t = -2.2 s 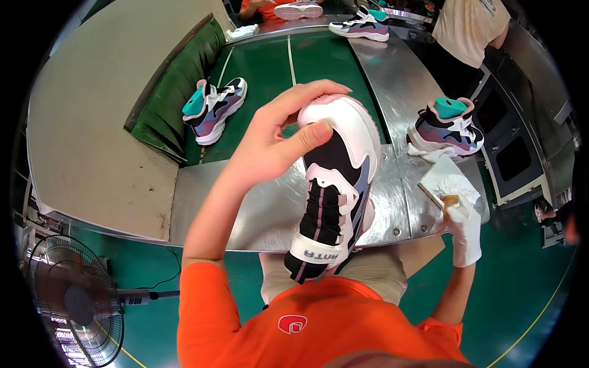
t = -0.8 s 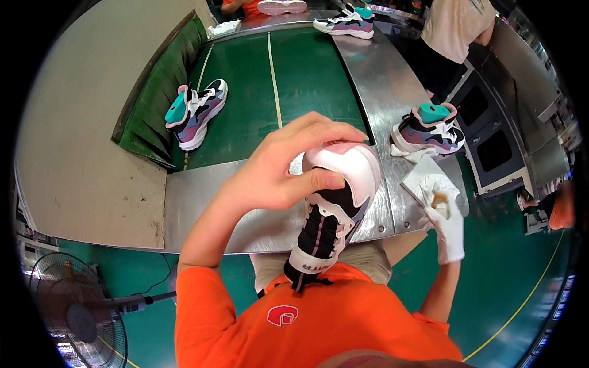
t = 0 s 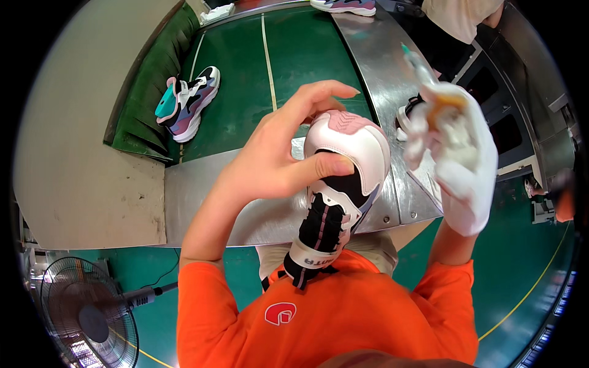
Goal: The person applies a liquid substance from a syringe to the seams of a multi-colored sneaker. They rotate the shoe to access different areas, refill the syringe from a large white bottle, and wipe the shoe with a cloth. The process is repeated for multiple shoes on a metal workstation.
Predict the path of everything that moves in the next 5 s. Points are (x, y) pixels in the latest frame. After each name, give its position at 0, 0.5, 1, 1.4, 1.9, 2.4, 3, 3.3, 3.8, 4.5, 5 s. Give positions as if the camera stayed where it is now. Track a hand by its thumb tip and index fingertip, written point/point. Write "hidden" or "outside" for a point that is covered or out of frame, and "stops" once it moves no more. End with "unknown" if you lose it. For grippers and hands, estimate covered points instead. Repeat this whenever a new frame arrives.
multi-colored sneaker with teal last: (335, 195) (338, 197) (335, 199) (332, 201) (337, 202) (338, 193) (337, 196) (336, 193) (330, 202) (328, 222) (324, 226)
syringe with green tip: (421, 72) (350, 77) (350, 73) (373, 69) (398, 107) (419, 145) (413, 146) (406, 146) (370, 155) (376, 195) (382, 215)
left hand: (348, 168)/(351, 98) (353, 192)/(355, 103) unknown
right hand: (427, 160)/(420, 87) (371, 128)/(359, 89) (372, 134)/(360, 88) (394, 143)/(382, 90) (433, 206)/(437, 188) (518, 248)/(457, 169) (518, 240)/(452, 163) (512, 233)/(447, 162) (464, 218)/(408, 173) (446, 243)/(391, 213) (450, 259)/(397, 230)

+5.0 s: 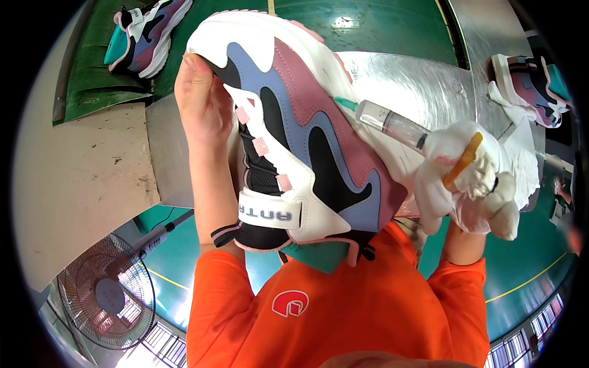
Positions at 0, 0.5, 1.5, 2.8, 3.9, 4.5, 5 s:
multi-colored sneaker with teal last: (299, 143) (298, 143) (293, 141) (257, 121) (277, 136) (304, 150) (331, 159)
syringe with green tip: (391, 125) (410, 164) (447, 176) (445, 163) (436, 165) (447, 176) (444, 191)
left hand: (194, 53)/(222, 25) (193, 48)/(223, 26) (185, 53)/(218, 51) (197, 118)/(203, 109) (221, 194)/(234, 177) (280, 243)/(285, 216) (318, 256)/(320, 227)
right hand: (503, 237)/(418, 157) (502, 278)/(438, 197) (510, 243)/(462, 197) (469, 247)/(451, 195) (435, 243)/(441, 186) (459, 212)/(440, 186) (436, 247)/(440, 200)

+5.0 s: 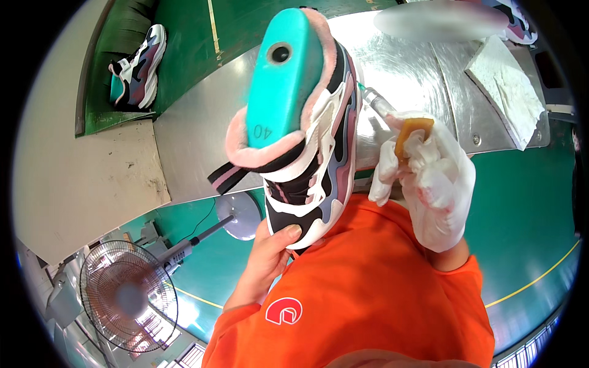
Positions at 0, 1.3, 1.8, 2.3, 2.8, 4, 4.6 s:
multi-colored sneaker with teal last: (299, 133) (272, 85) (272, 85) (283, 77) (285, 119) (277, 86) (272, 63)
syringe with green tip: (379, 105) (487, 40) (504, 52) (494, 83) (403, 51) (400, 44) (378, 21)
left hand: (295, 229)/(302, 204) (456, 36)/(449, 25) (458, 44)/(462, 35) (268, 96)/(217, 32) (276, 187)/(262, 172) (242, 86)/(213, 48) (227, 1)/outside
right hand: (400, 177)/(385, 120) (511, 62)/(488, 42) (519, 100)/(507, 64) (462, 133)/(478, 101) (408, 112)/(393, 79) (403, 98)/(391, 71) (378, 72)/(362, 42)

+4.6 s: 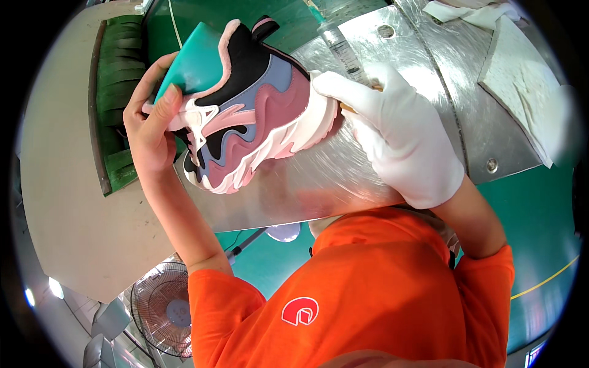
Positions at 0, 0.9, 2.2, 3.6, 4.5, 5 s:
multi-colored sneaker with teal last: (253, 115) (241, 121) (177, 58) (178, 64) stops
syringe with green tip: (341, 50) (358, 32) (511, 109) (370, 293) (402, 302) (371, 297)
left hand: (174, 88)/(173, 62) (187, 89)/(183, 61) (169, 54)/(145, 67) (342, 227)/(333, 202) (428, 91)/(432, 63) (364, 200)/(380, 167)
right hand: (356, 114)/(326, 88) (342, 112)/(337, 75) (455, 134)/(489, 110) (322, 291)/(332, 284) (375, 294)/(387, 294) (349, 299)/(361, 295)

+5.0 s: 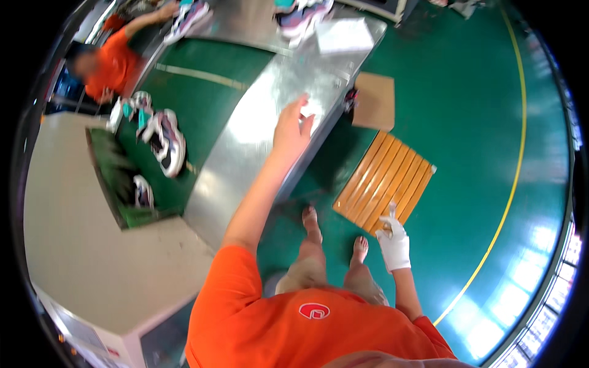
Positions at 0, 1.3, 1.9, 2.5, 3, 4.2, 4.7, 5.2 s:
syringe with green tip: (391, 212) (313, 239) (348, 263) (328, 165) (240, 78) hidden (323, 183) (321, 174)
large white plastic bottle: hidden hidden (302, 247) (237, 131) (244, 129) (250, 121) (265, 158) (259, 160)
beige cabinet door: hidden (212, 249) (191, 318) stops
left hand: (314, 119)/(306, 96) (257, 200)/(251, 203) (294, 262)/(281, 242) (212, 155)/(192, 119) (224, 154)/(199, 120) (229, 155)/(205, 123) (276, 203)/(278, 188) (318, 191)/(321, 185)
right hand: (381, 232)/(384, 218) (323, 246)/(319, 240) (358, 275)/(354, 270) (352, 173)/(350, 159) (252, 67)/(254, 57) (214, 84)/(217, 83) (329, 189)/(345, 185) (334, 192)/(328, 175)

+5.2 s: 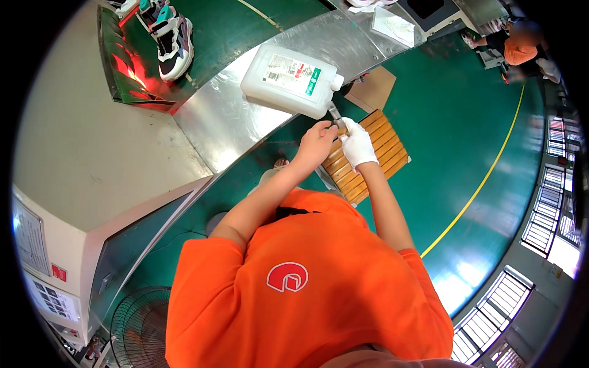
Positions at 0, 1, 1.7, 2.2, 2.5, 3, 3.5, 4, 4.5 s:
syringe with green tip: (336, 115) (313, 26) (290, 30) (404, 50) (418, 125) (431, 121) (426, 39) (425, 37) (403, 14)
large white plastic bottle: (289, 81) (262, 77) (256, 73) (262, 75) (265, 61) stops
left hand: (333, 126)/(330, 124) (231, 87)/(269, 100) (267, 107)/(234, 75) (260, 107)/(238, 71) (287, 114)/(277, 82) (401, 48)/(401, 40) (401, 28)/(392, 28) (389, 16)/(390, 19) (380, 17)/(381, 20)
right hand: (342, 133)/(341, 119) (327, 34)/(342, 33) (308, 25)/(324, 23) (408, 62)/(412, 65) (419, 139)/(422, 141) (427, 129)/(426, 132) (415, 40)/(417, 41) (414, 39)/(413, 41) (401, 18)/(396, 22)

